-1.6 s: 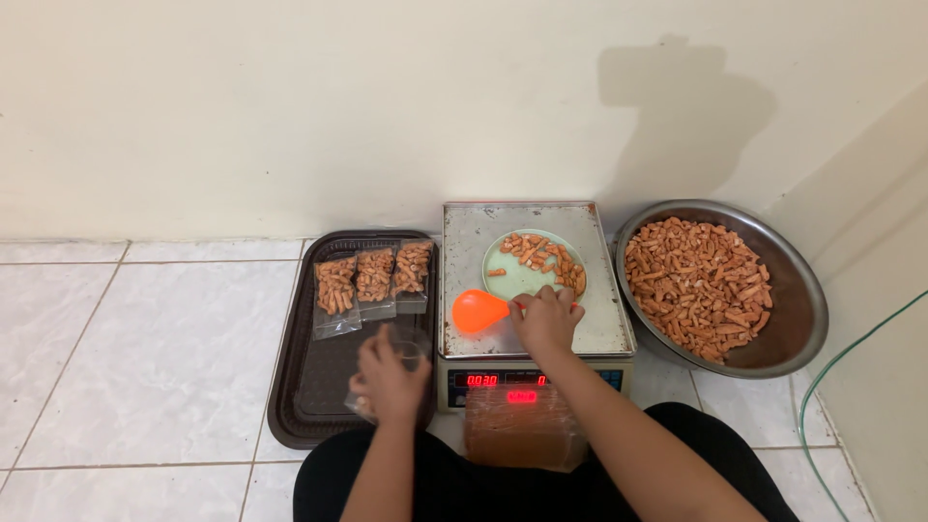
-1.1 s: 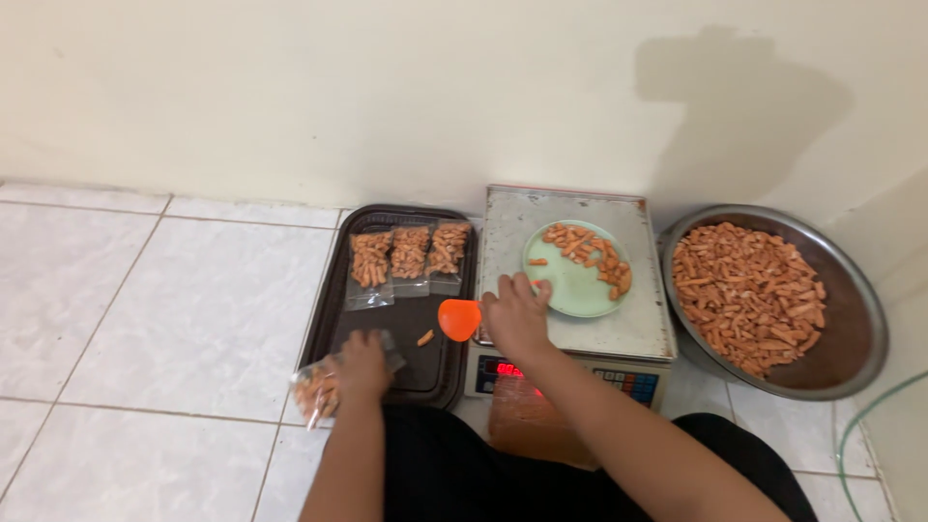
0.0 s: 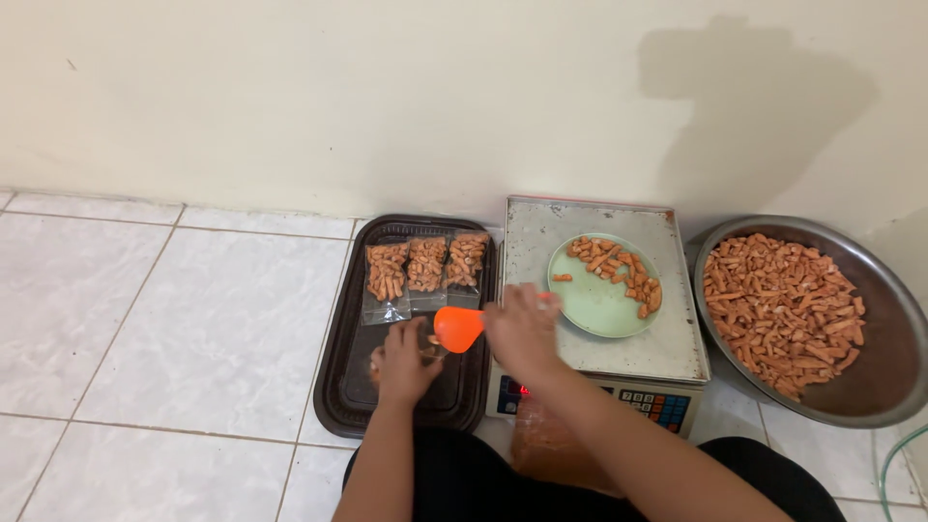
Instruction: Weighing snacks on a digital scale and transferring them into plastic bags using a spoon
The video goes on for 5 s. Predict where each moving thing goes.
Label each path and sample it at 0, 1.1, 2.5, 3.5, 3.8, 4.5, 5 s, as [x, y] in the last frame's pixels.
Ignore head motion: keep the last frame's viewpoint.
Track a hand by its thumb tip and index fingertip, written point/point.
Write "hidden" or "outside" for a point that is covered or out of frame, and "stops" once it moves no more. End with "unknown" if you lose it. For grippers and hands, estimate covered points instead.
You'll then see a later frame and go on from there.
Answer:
orange plastic spoon: [467, 326] [593, 295] [621, 273] [589, 303] [536, 346] [610, 315] [588, 298]
open clear plastic snack bag: [413, 357] [434, 351] [489, 375] [494, 375] [497, 378] [492, 377] [486, 372]
left hand: [440, 367]/[420, 322] [449, 360]/[424, 324] [507, 376]/[484, 335] [510, 378]/[488, 331] [512, 380]/[489, 335] [508, 382]/[486, 334] [501, 380]/[478, 332]
right hand: [485, 324]/[493, 326] [621, 298]/[618, 299] [652, 284]/[654, 274] [620, 299]/[620, 301] [564, 346]/[570, 332] [678, 355]/[690, 327] [708, 433]/[726, 436]

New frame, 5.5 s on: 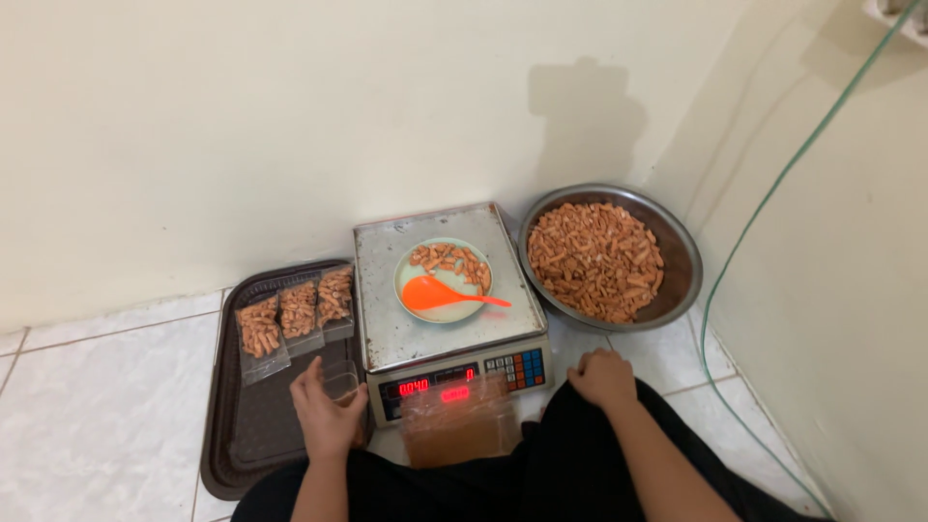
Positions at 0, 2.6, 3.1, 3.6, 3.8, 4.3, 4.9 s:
orange plastic spoon: [442, 294] [442, 294] [442, 294] [442, 294] [442, 294] [442, 296] [470, 255]
open clear plastic snack bag: [344, 393] [347, 388] [352, 383] [352, 386] [351, 385] [345, 380] [344, 372]

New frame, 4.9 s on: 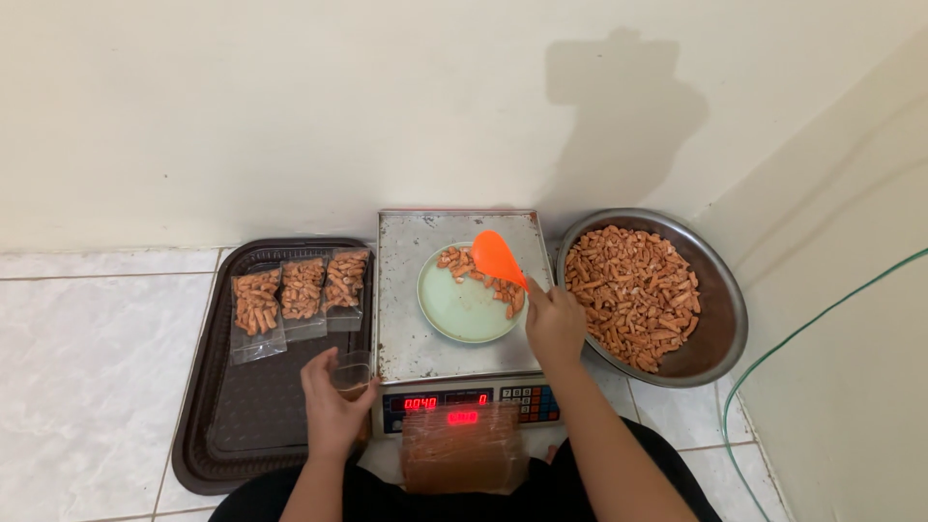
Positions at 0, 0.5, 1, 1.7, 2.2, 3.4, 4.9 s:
orange plastic spoon: [502, 264] [485, 283] [459, 304] [412, 348] [489, 303] [455, 312] [404, 339]
left hand: [374, 383]/[334, 351] [375, 381]/[340, 349] [380, 385]/[341, 348] [390, 390]/[355, 351] [386, 389]/[351, 349] stops
right hand: [536, 301]/[527, 280] [514, 305]/[514, 292] [486, 315]/[484, 317] [450, 376]/[446, 357] [512, 338]/[513, 318] [485, 354]/[484, 327] [451, 385]/[440, 352]

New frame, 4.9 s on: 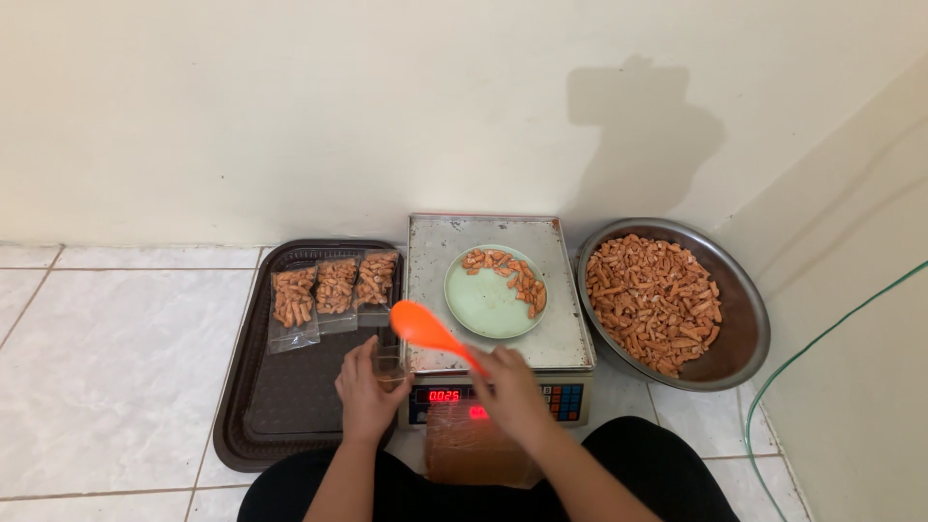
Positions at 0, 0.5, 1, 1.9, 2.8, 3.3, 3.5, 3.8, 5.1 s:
orange plastic spoon: [431, 332] [523, 295] [534, 288] [513, 307] [481, 311] [451, 316] [426, 346] [519, 289] [488, 316]
right hand: [475, 374]/[466, 343] [552, 336]/[552, 312] [555, 334]/[555, 311] [543, 348]/[539, 323] [517, 337]/[510, 329] [492, 356]/[485, 334] [473, 376]/[459, 350] [542, 335]/[542, 309] [524, 346]/[517, 339]

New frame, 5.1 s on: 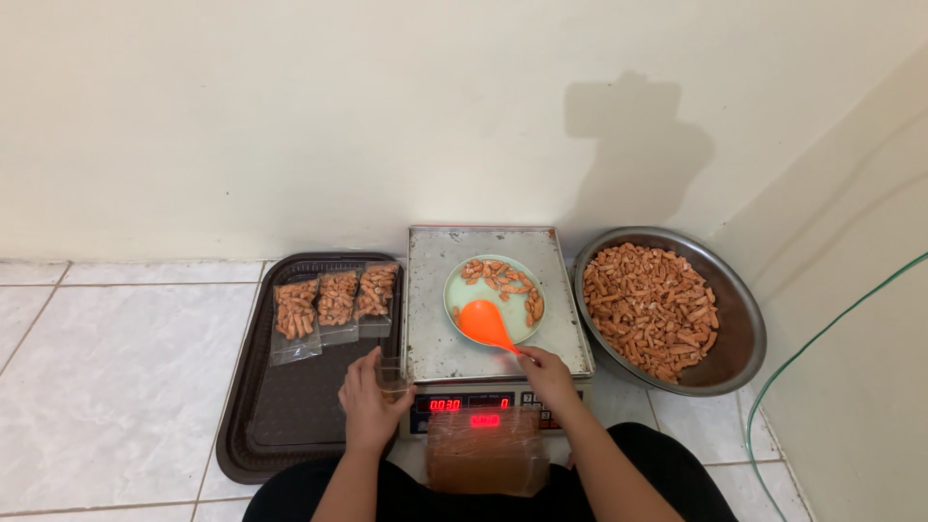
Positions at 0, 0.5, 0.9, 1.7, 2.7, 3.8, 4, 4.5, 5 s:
orange plastic spoon: [487, 326] [477, 317] [484, 317] [477, 319] [466, 320] [483, 309] [490, 309] [425, 364] [491, 319]
right hand: [523, 355]/[516, 348] [510, 346]/[503, 335] [515, 345]/[510, 336] [510, 348]/[502, 342] [502, 368]/[493, 335] [516, 339]/[508, 326] [522, 343]/[515, 331] [474, 403]/[460, 369] [524, 361]/[517, 335]

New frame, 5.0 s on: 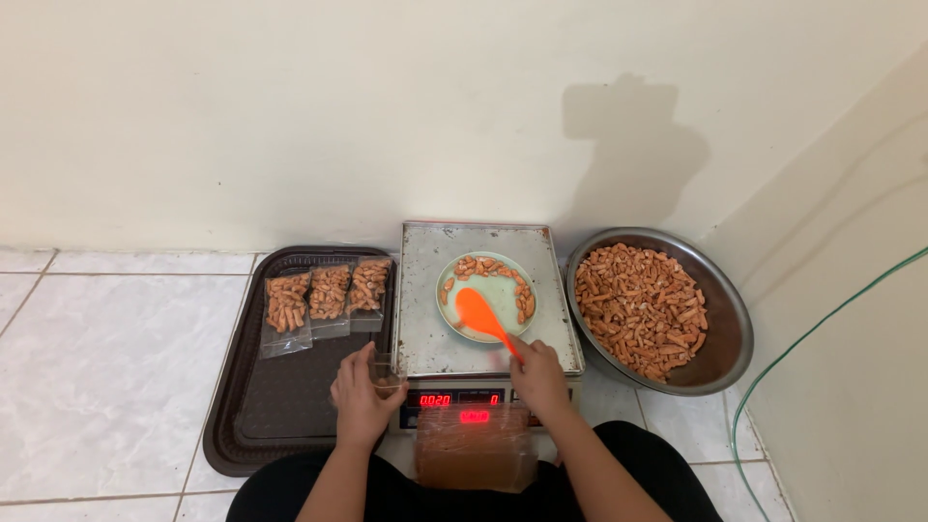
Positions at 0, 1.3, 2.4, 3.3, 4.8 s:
orange plastic spoon: [483, 316] [471, 296] [417, 352] [466, 291] [618, 399]
right hand: [514, 358]/[508, 332] [500, 333]/[494, 314] [467, 382]/[453, 353] [496, 325]/[490, 309] [639, 464]/[639, 441]

